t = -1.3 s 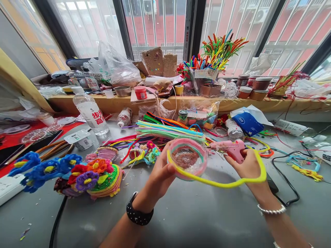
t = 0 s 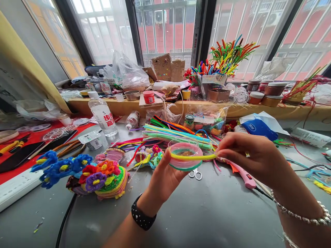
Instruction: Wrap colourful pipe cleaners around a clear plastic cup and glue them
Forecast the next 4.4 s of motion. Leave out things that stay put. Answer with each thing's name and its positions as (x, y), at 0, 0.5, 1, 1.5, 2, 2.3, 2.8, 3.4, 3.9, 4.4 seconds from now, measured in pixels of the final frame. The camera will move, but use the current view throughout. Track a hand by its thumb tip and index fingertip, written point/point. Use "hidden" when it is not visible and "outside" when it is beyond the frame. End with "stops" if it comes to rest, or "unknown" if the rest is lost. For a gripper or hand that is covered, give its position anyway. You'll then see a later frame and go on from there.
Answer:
clear plastic cup wrapped in pink and green pipe cleaners: (185, 156) (188, 163) (188, 176) (189, 172) (186, 159) (184, 153) (185, 150) (182, 151) (185, 154) (185, 156)
yellow pipe cleaner: (209, 158) (209, 163) (208, 185) (208, 175) (204, 159) (200, 153) (199, 152) (196, 155) (198, 158) (199, 160)
left hand: (169, 147)/(188, 146) (167, 151)/(196, 154) (161, 161)/(199, 166) (165, 156)/(202, 160) (164, 143)/(198, 151) (163, 141)/(192, 143) (179, 149)/(190, 143) (179, 153)/(189, 142) (177, 153)/(190, 141) (177, 153)/(192, 143)
right hand: (217, 154)/(220, 157) (217, 158)/(221, 162) (219, 179)/(225, 180) (216, 167)/(217, 163) (211, 155)/(200, 150) (204, 152)/(195, 145) (204, 152)/(196, 145) (200, 156)/(193, 147) (202, 157)/(192, 148) (204, 159)/(193, 150)

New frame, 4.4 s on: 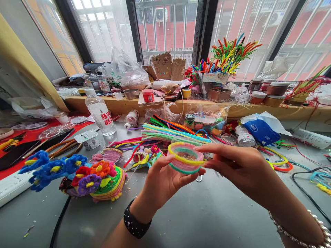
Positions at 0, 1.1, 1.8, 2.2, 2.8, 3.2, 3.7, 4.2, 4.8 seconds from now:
clear plastic cup wrapped in pink and green pipe cleaners: (186, 158) (187, 167) (190, 168) (190, 170) (191, 172) (193, 169) (188, 156) (186, 156) (184, 155)
yellow pipe cleaner: (200, 163) (203, 176) (205, 173) (205, 174) (206, 177) (207, 174) (200, 167) (200, 165) (196, 164)
left hand: (177, 155)/(193, 144) (168, 164)/(198, 158) (169, 161)/(201, 162) (167, 160)/(205, 166) (170, 159)/(208, 171) (172, 157)/(213, 177) (184, 166)/(197, 148) (187, 165)/(185, 140) (180, 159)/(184, 139)
right hand: (205, 162)/(194, 152) (210, 171)/(198, 164) (210, 169)/(203, 158) (213, 168)/(204, 157) (213, 166)/(204, 161) (217, 165)/(210, 164) (207, 163)/(208, 164) (203, 165)/(203, 162) (200, 164)/(201, 160)

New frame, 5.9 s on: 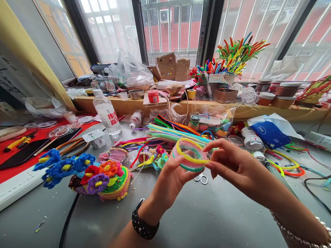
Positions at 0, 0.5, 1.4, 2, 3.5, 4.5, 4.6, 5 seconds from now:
clear plastic cup wrapped in pink and green pipe cleaners: (190, 154) (191, 157) (185, 154) (181, 146) (179, 147) (195, 157) (197, 157) (199, 162)
yellow pipe cleaner: (202, 162) (201, 162) (209, 162) (202, 149) (197, 145) (218, 170) (222, 171) (226, 174)
pink hot glue gun: hidden hidden (260, 177) (260, 177) (242, 165) (296, 156) (291, 154) (276, 160)
left hand: (184, 154)/(194, 144) (181, 154)/(196, 148) (174, 151)/(191, 142) (176, 147)/(181, 136) (175, 147)/(181, 141) (188, 158)/(197, 145) (190, 161)/(200, 147) (203, 169)/(203, 153)
right hand: (205, 162)/(203, 156) (205, 161)/(202, 152) (240, 167)/(240, 171) (264, 137)/(255, 136) (240, 168)/(242, 164) (291, 157)/(277, 161) (286, 158)/(274, 162) (261, 161)/(259, 163)

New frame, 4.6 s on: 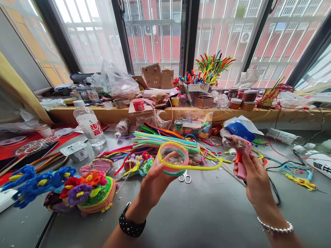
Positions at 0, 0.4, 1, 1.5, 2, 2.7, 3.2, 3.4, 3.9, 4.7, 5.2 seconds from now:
clear plastic cup wrapped in pink and green pipe cleaners: (173, 158) (176, 162) (171, 157) (179, 163) (182, 166) stops
yellow pipe cleaner: (192, 167) (197, 170) (183, 144) (191, 149) (192, 151) stops
pink hot glue gun: (240, 148) (233, 153) (228, 156) (218, 156) (216, 154) (216, 155) (216, 154) (216, 154) (218, 155) (222, 155) (223, 155)
left hand: (166, 162)/(176, 150) (177, 168)/(180, 155) (165, 154)/(176, 154) (174, 159)/(181, 158) (176, 161)/(186, 161) (177, 162)/(186, 162) stops
right hand: (242, 152)/(239, 156) (227, 157)/(229, 159) (216, 167)/(231, 161) (212, 164)/(224, 160) (208, 163)/(222, 157) (209, 164)/(221, 156) (209, 165)/(223, 157) (210, 165)/(223, 157) (212, 166)/(225, 159) (216, 166)/(229, 161) (217, 165)/(230, 160)

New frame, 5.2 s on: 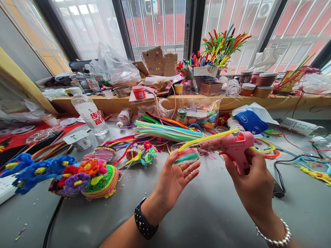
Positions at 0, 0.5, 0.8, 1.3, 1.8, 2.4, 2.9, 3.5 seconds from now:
yellow pipe cleaner: (198, 141) (199, 140) (199, 140) (198, 140) (199, 142) (208, 157) (207, 179) (207, 183)
pink hot glue gun: (234, 145) (236, 146) (237, 146) (238, 146) (244, 147) (253, 151) (267, 160) (270, 159)
left hand: (178, 151)/(192, 153) (178, 151)/(192, 153) (177, 150)/(191, 152) (177, 151)/(192, 152) (177, 150)/(192, 152) (175, 153)/(193, 153) (169, 160)/(192, 149) (169, 161)/(192, 151)
right hand: (224, 156)/(239, 150) (225, 156)/(241, 152) (227, 156)/(242, 152) (228, 156)/(244, 152) (231, 157)/(249, 152) (240, 161)/(259, 162) (245, 169)/(266, 191) (250, 165)/(270, 191)

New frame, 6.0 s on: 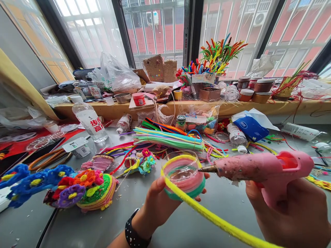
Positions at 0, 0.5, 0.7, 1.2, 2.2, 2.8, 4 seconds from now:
clear plastic cup wrapped in pink and green pipe cleaners: (184, 177) (183, 176) (183, 176) (182, 176) (183, 177) (168, 163) (186, 172)
yellow pipe cleaner: (200, 209) (195, 209) (192, 210) (189, 211) (197, 211) (202, 177) (206, 180)
pink hot glue gun: (269, 169) (270, 170) (270, 170) (268, 169) (267, 158) hidden (224, 173)
left hand: (166, 176)/(195, 164) (163, 176)/(192, 157) (163, 178)/(193, 160) (162, 178)/(192, 158) (165, 180)/(193, 156) (154, 163)/(177, 151) (184, 177)/(192, 161)
right hand: (250, 179)/(274, 204) (251, 180)/(272, 202) (252, 179)/(273, 204) (249, 179)/(270, 200) (250, 165)/(274, 165) unknown

